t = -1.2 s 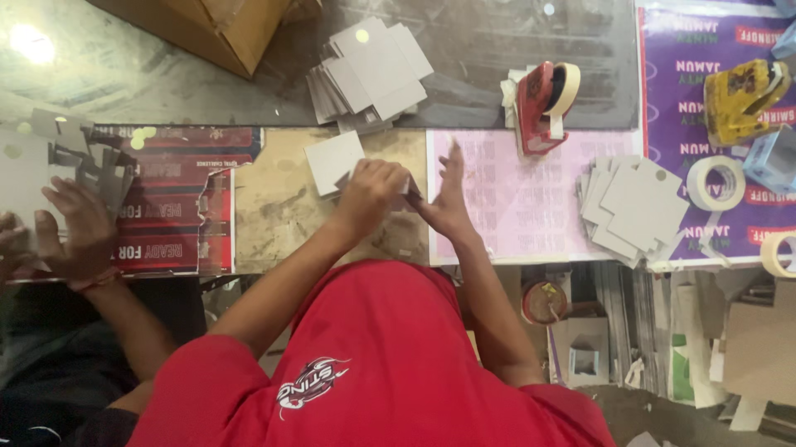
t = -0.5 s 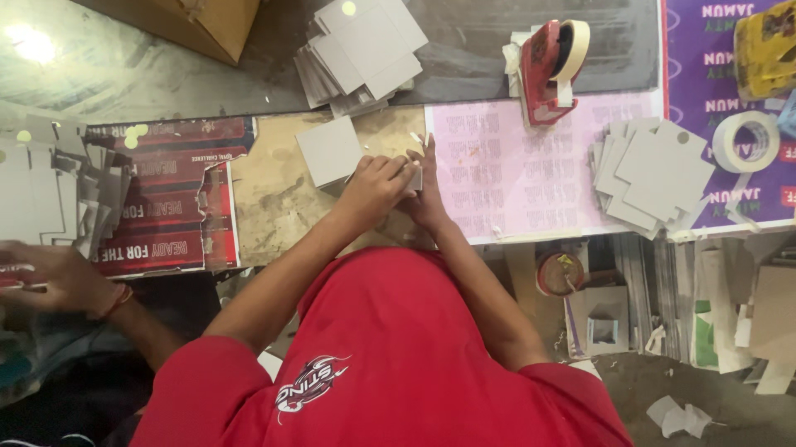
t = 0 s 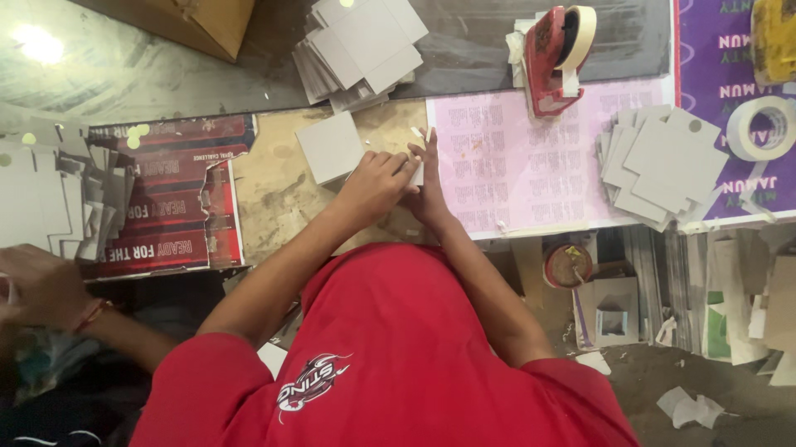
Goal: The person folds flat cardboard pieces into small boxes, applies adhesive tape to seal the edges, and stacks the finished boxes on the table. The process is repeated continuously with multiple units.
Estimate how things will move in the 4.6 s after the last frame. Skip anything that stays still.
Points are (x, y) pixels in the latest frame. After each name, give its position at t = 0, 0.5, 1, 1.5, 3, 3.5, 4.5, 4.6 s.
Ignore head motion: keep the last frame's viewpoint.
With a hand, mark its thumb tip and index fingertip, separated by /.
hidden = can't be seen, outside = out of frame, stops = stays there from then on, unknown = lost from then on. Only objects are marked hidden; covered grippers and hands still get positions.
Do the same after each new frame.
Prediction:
short strip of tape: (415, 132) (417, 134) (441, 168) (451, 149) hidden hidden hidden hidden
short strip of tape: (429, 133) (428, 132) (467, 132) (474, 125) (440, 137) (439, 143) (459, 114) (459, 114)
right hand: (384, 193)/(435, 131) (386, 194)/(430, 132) (445, 174)/(468, 128) (446, 157)/(473, 119) (413, 174)/(444, 136) (424, 185)/(442, 143) (435, 168)/(460, 110) (434, 169)/(459, 110)

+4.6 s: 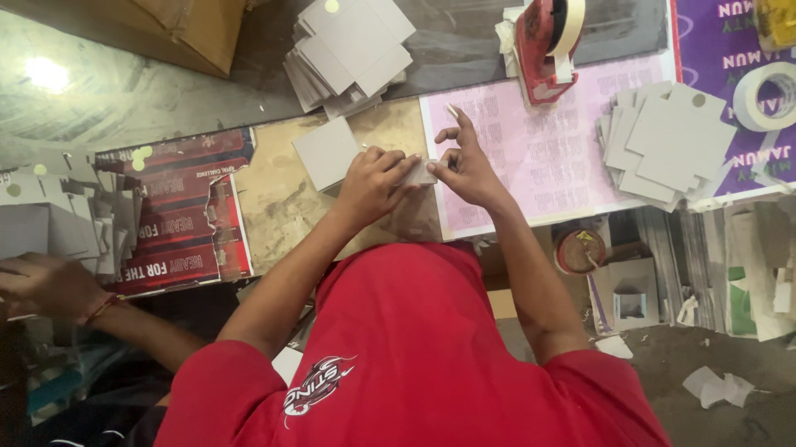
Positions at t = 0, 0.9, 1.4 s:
small grey cardboard box: (418, 171) (397, 173) (414, 180)
short strip of tape: (451, 110) (462, 160) (448, 146)
left hand: (416, 187)/(417, 158) (409, 173)/(384, 134) (416, 175)/(414, 161)
right hand: (431, 167)/(452, 106) (418, 212)/(462, 156) (428, 188)/(446, 146)

